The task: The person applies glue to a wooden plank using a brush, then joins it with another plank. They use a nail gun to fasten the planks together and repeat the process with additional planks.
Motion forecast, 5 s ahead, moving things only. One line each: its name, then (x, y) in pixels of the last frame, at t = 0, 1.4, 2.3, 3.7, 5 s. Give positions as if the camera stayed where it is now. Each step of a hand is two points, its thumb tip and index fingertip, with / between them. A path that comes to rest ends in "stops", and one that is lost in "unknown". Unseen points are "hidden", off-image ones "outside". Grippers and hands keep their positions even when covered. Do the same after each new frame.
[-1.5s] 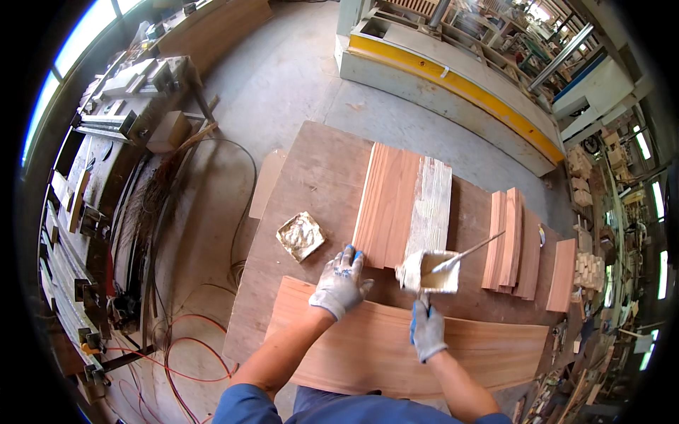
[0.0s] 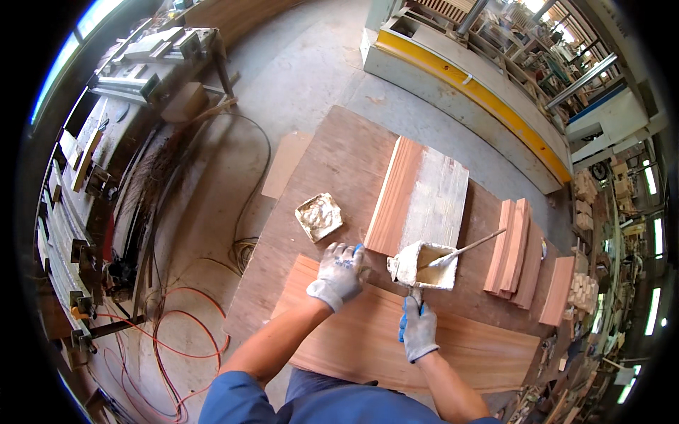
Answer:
glue roller with box hopper and brush: (426, 267) (406, 253) (427, 114) (424, 119) (416, 167)
left hand: (366, 267)/(360, 245) (353, 268)/(343, 264) (351, 272)/(339, 268) (345, 268)/(342, 265) (342, 267)/(338, 267)
right hand: (408, 297)/(408, 311) (387, 285)/(385, 299) (413, 133)/(411, 147) (414, 140)/(412, 155) (399, 199)/(400, 210)

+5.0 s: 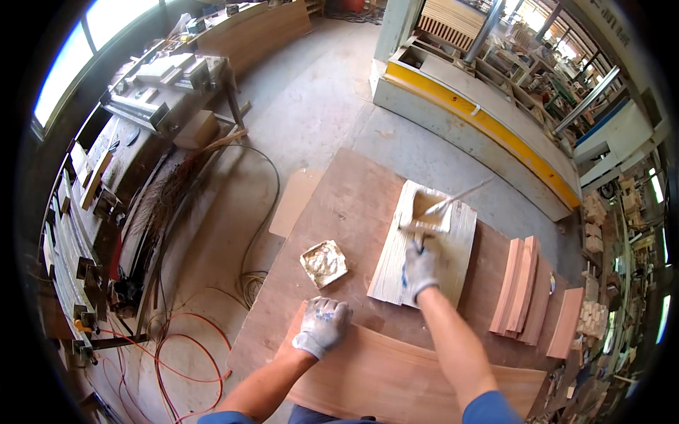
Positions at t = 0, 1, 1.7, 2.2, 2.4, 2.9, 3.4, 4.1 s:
glue roller with box hopper and brush: (426, 211) (429, 301) (461, 192) (464, 268) (454, 297) (475, 181) (468, 298) (479, 186)
right hand: (408, 244)/(410, 254) (408, 330)/(409, 345) (442, 216)/(439, 227) (449, 296)/(449, 309) (435, 324)/(435, 335) (461, 201)/(458, 214) (452, 326)/(453, 341) (463, 207)/(460, 219)

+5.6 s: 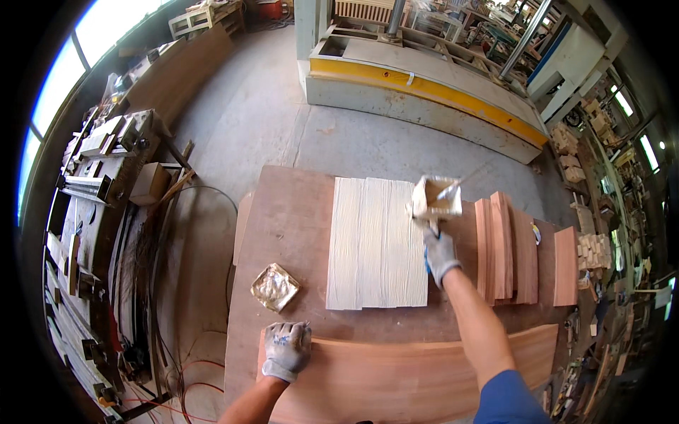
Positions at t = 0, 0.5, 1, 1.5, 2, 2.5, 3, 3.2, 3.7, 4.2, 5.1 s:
glue roller with box hopper and brush: (437, 199) (437, 171) (445, 309) (421, 248) (414, 154) (407, 275) (392, 262) (390, 192) (379, 169) (379, 314) (357, 151)
right hand: (426, 230)/(427, 244) (428, 195)/(430, 210) (434, 337)/(435, 350) (409, 281)/(411, 297) (407, 179)/(408, 195) (394, 307)/(398, 319) (381, 296)/(384, 309) (377, 227)/(380, 241) (370, 203)/(373, 220) (368, 346)/(375, 357) (350, 179)/(353, 195)

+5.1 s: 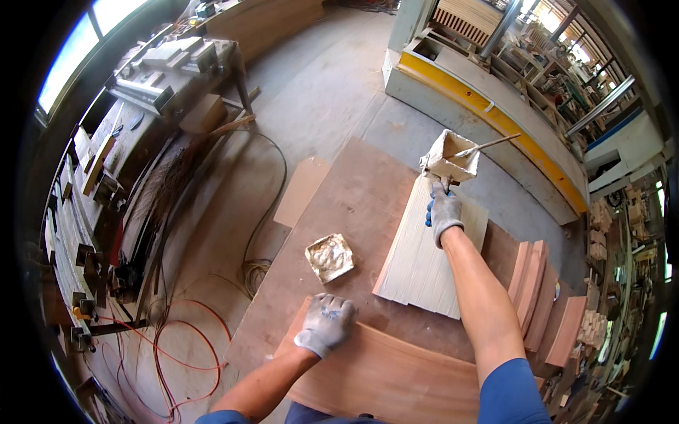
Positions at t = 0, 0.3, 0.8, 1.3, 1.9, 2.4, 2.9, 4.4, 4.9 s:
glue roller with box hopper and brush: (451, 159) (438, 208) (413, 301) (448, 178) (414, 295) (463, 186) (449, 271) (471, 249) (478, 255)
right hand: (436, 181)/(432, 196) (414, 237)/(413, 253) (391, 333)/(391, 345) (426, 208)/(423, 223) (395, 321)/(394, 332) (442, 211)/(438, 228) (427, 297)/(424, 313) (452, 273)/(449, 287) (458, 279)/(457, 293)

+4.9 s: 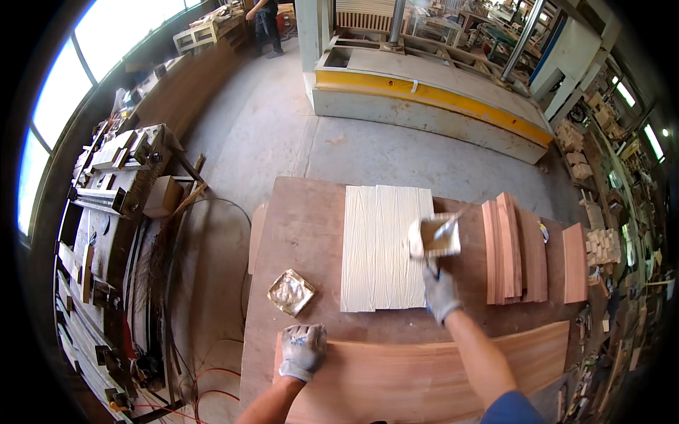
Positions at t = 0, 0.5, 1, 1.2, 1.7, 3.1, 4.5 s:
glue roller with box hopper and brush: (435, 237) (444, 171) (452, 286) (450, 301) (448, 193) (447, 167) (409, 258)
right hand: (423, 268)/(428, 282) (436, 193)/(438, 207) (440, 316)/(442, 330) (443, 333)/(445, 344) (439, 221)/(442, 234) (440, 188)/(440, 204) (403, 291)/(407, 308)

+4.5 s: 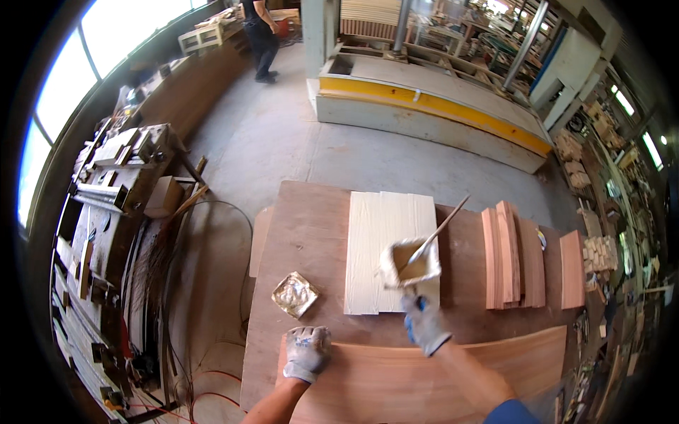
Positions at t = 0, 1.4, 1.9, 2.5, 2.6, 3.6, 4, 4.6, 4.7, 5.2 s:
glue roller with box hopper and brush: (412, 263) (367, 217) (372, 185) (399, 313) (409, 304) (456, 300) (453, 277) (335, 264) (324, 267) (298, 279)
right hand: (405, 295)/(409, 311) (359, 252)/(362, 266) (366, 213)/(371, 229) (390, 343)/(397, 354) (398, 337)/(403, 349) (449, 331)/(451, 343) (446, 314)/(448, 315) (345, 304)/(353, 309) (336, 305)/(345, 311) (315, 310)/(327, 313)

